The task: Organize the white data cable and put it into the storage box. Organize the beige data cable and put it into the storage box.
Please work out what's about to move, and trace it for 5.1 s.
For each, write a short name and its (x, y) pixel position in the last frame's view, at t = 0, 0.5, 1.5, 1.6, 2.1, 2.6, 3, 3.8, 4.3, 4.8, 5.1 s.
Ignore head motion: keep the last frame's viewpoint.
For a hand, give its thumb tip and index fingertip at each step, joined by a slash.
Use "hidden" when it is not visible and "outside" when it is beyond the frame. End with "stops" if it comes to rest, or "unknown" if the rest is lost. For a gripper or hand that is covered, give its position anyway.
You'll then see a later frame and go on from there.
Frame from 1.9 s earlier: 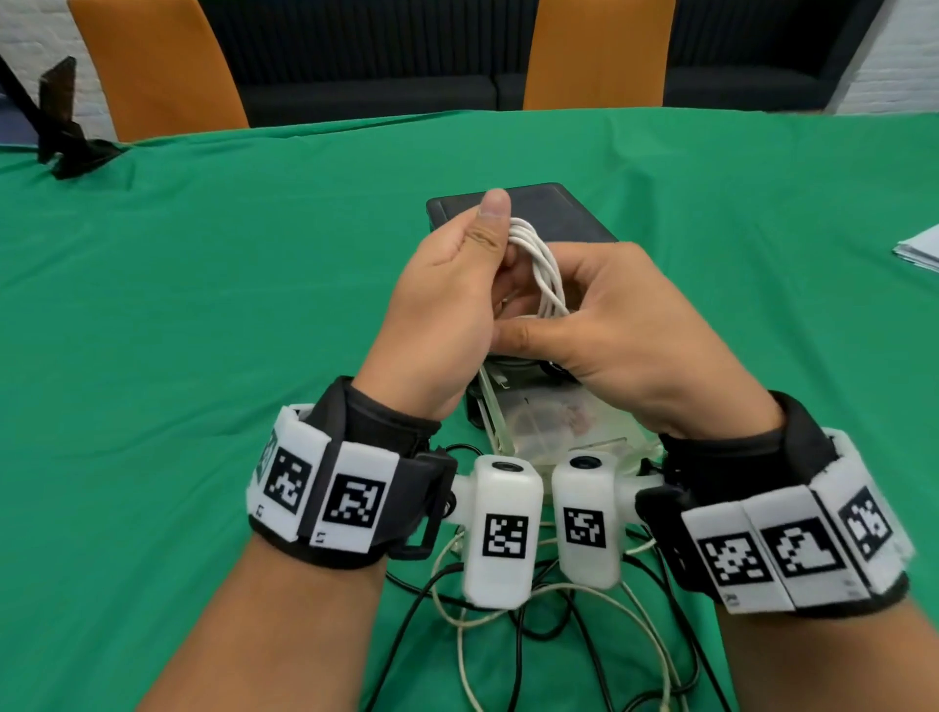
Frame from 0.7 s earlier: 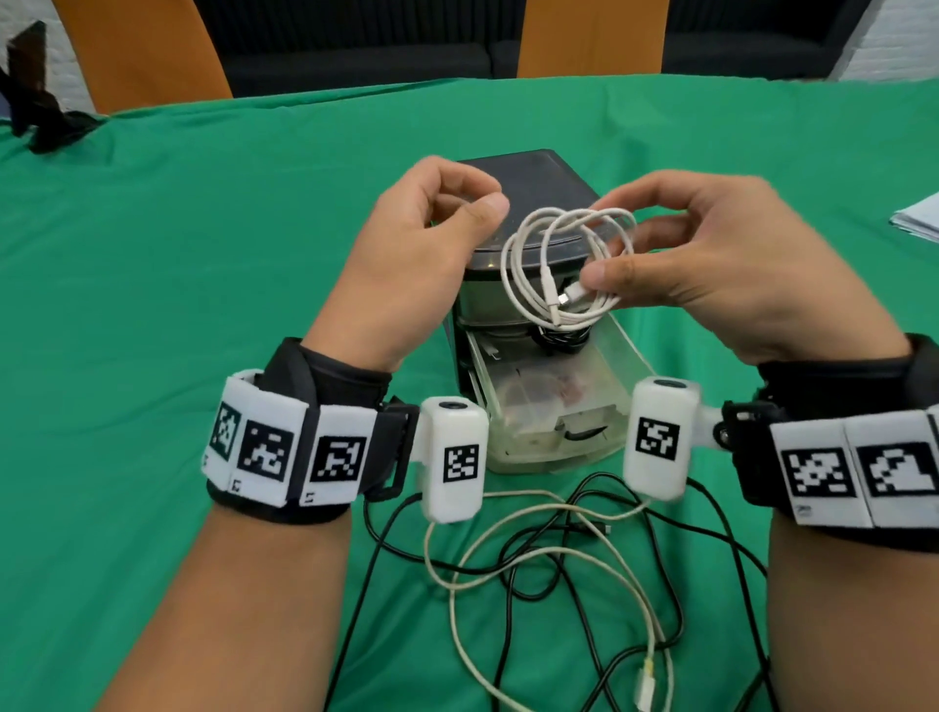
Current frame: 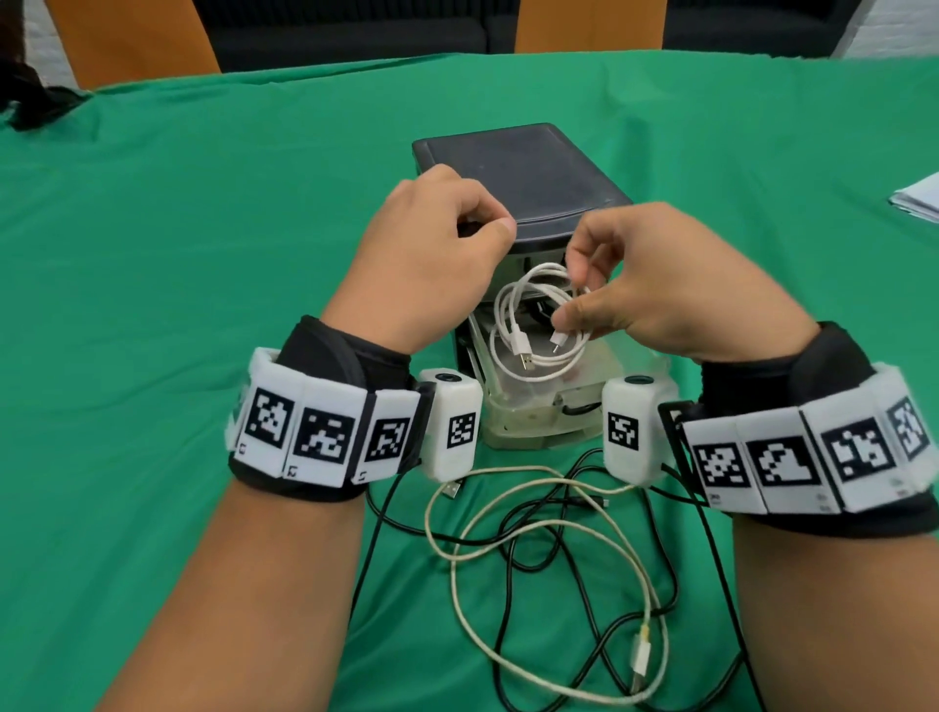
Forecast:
white data cable: (537, 323) (524, 358) (519, 365) (520, 364) (522, 365) (503, 356) (546, 375) stops
beige data cable: (547, 565) (547, 565) (547, 565) (547, 565) (547, 565) (547, 565) (547, 565) (540, 547) (549, 533) (546, 487) (577, 412)
left hand: (512, 207)/(520, 226) (519, 206)/(522, 229) (514, 209)/(526, 235) (514, 209)/(526, 235) (515, 209)/(528, 232) (515, 209)/(528, 232) (512, 212)/(524, 225) (454, 407)/(437, 428) (435, 483)/(469, 465) (466, 442)/(536, 412) (430, 455)/(480, 476)
right hand: (553, 325)/(583, 291) (542, 333)/(530, 345) (548, 358)/(520, 339) (538, 366)/(500, 314) (528, 353)/(497, 312) (503, 388)/(494, 353) (594, 296)/(550, 275) (552, 513)/(579, 514) (567, 480)/(543, 448) (581, 374)/(577, 398) (737, 248)/(711, 255)

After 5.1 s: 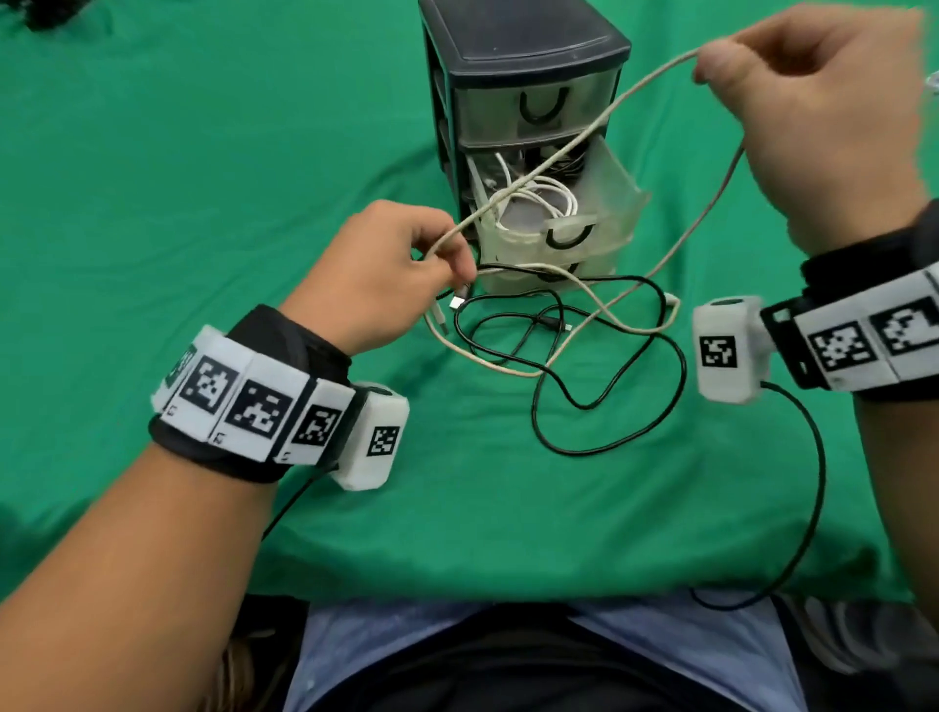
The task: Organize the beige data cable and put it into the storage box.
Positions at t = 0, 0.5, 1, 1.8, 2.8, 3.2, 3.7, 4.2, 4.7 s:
beige data cable: (565, 242) (528, 339) (538, 300) (540, 292) (567, 304) (553, 314) (485, 240) (577, 139) (517, 154)
left hand: (431, 265)/(474, 276) (532, 206)/(486, 263) (508, 212)/(493, 247) (534, 123)/(603, 140) (566, 192)/(508, 283) (468, 43)/(501, 129) (444, 98)/(444, 86) (545, 185)/(467, 285) (533, 77)/(515, 232)
right hand: (708, 34)/(691, 60) (519, 230)/(476, 191) (554, 149)/(575, 170) (525, 164)/(518, 186) (542, 159)/(554, 148) (508, 213)/(499, 263) (508, 266)/(513, 298) (644, 53)/(627, 95) (545, 132)/(539, 162)

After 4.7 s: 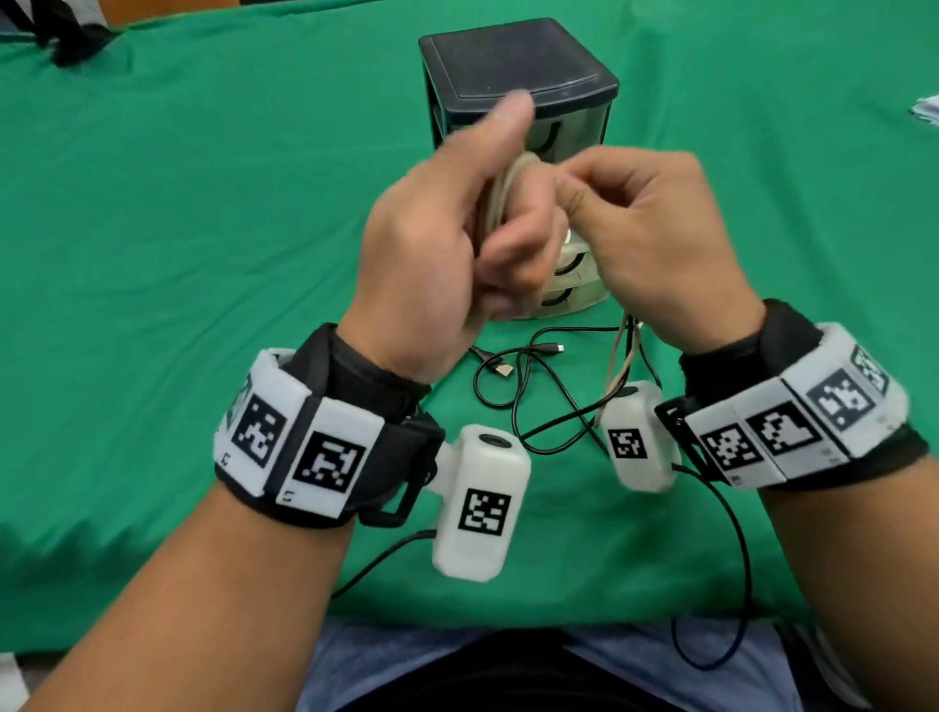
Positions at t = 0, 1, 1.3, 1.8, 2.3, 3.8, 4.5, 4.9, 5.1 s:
beige data cable: (503, 191) (579, 220) (515, 177) (456, 111) (428, 147) (473, 200) (518, 206) (385, 102) (390, 135)
long black cable: (550, 385) (559, 381) (556, 378) (566, 363) (575, 363) (526, 388) stops
left hand: (513, 123)/(496, 268) (547, 210)/(489, 314) (448, 129)/(428, 227) (271, 97)/(294, 180) (262, 93)/(296, 178) (439, 164)/(456, 293) (556, 233)/(511, 357) (403, 59)/(451, 129) (438, 124)/(457, 161)
right hand: (532, 168)/(527, 196) (524, 245)/(534, 229) (533, 287)/(537, 270) (578, 273)/(586, 262) (580, 243)/(591, 244) (529, 157)/(550, 33) (535, 172)/(542, 170) (481, 261)/(479, 308) (461, 292)/(482, 343)

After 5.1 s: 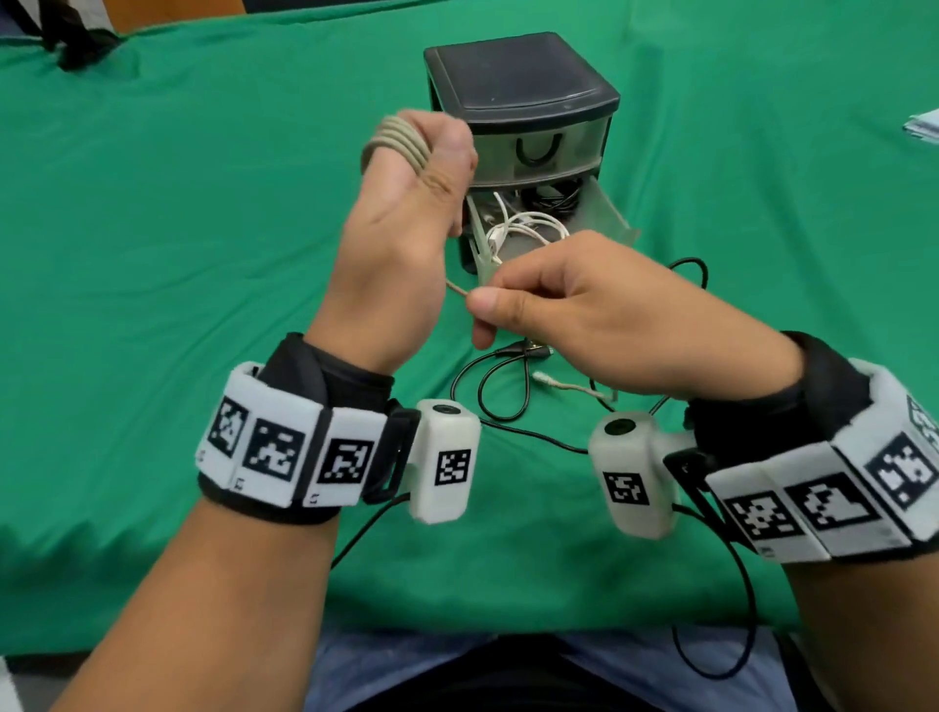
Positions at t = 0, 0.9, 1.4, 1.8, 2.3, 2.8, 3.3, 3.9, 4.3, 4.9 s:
beige data cable: (398, 144) (457, 238) (397, 171) (401, 158) (466, 213) (515, 230) (516, 305) (526, 268) (528, 270) (543, 274)
left hand: (444, 134)/(462, 170) (467, 172)/(425, 291) (381, 104)/(370, 235) unknown
right hand: (464, 297)/(484, 347) (492, 200)/(496, 259) (497, 230)/(470, 251) (497, 184)/(482, 267) (518, 189)/(524, 264) (539, 176)/(557, 240) (520, 253)/(542, 291) (558, 204)/(552, 203) (549, 218)/(525, 228) (534, 290)/(514, 232)

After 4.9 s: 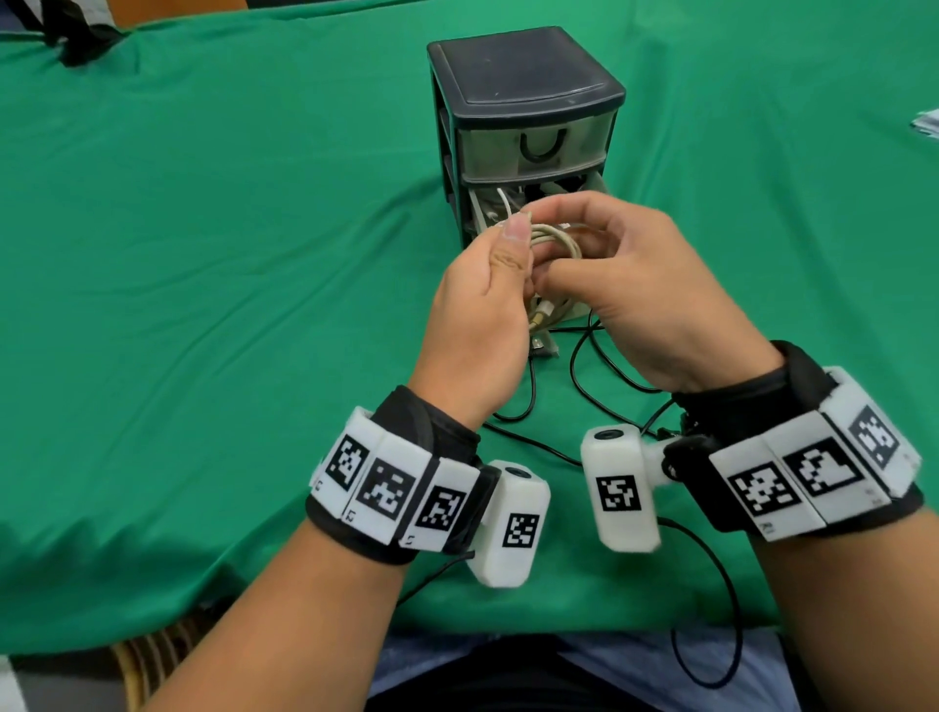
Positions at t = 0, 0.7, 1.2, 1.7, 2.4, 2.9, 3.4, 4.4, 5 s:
beige data cable: (547, 272) (539, 267) (537, 270) (537, 260) (557, 273) (538, 263) (528, 260) (553, 243) (572, 249)
left hand: (509, 223)/(533, 273) (491, 206)/(534, 258) (489, 210)/(539, 248) (508, 202)/(506, 267) (551, 208)/(537, 255) (513, 188)/(502, 248) (486, 192)/(491, 256) (515, 172)/(520, 212) (503, 205)/(496, 121)
right hand: (539, 287)/(519, 229) (530, 294)/(528, 230) (503, 266)/(536, 226) (538, 286)/(515, 218) (578, 291)/(550, 202) (550, 263)/(547, 215) (550, 262)/(567, 252) (567, 237)/(565, 226) (580, 240)/(578, 232)

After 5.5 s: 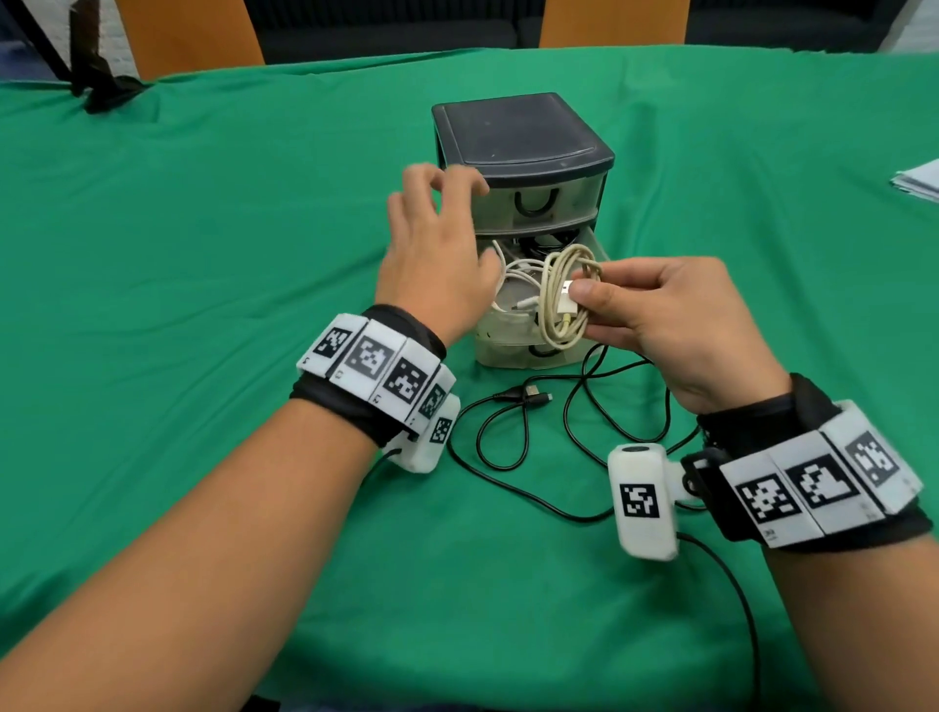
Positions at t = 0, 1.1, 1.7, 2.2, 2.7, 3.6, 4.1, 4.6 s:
beige data cable: (566, 297) (547, 299) (592, 273) (549, 146) (511, 211) (503, 213) (493, 207) (488, 206)
translucent drawer with black handle: (536, 203) (566, 206) (535, 219) (559, 251) (552, 258) (555, 260) (548, 262) (546, 264)
left hand: (484, 247)/(479, 192) (518, 204)/(517, 117) (468, 250)/(480, 207) (498, 268)/(516, 262) (496, 282)/(509, 262) (521, 269)/(496, 227) (524, 273)/(489, 254) (521, 274)/(488, 255)
right hand: (574, 286)/(571, 277) (552, 290)/(550, 285) (592, 268)/(591, 258) (559, 137)/(600, 112) (506, 217)/(519, 206) (513, 245)/(517, 221) (500, 237)/(524, 209) (488, 231)/(526, 213)

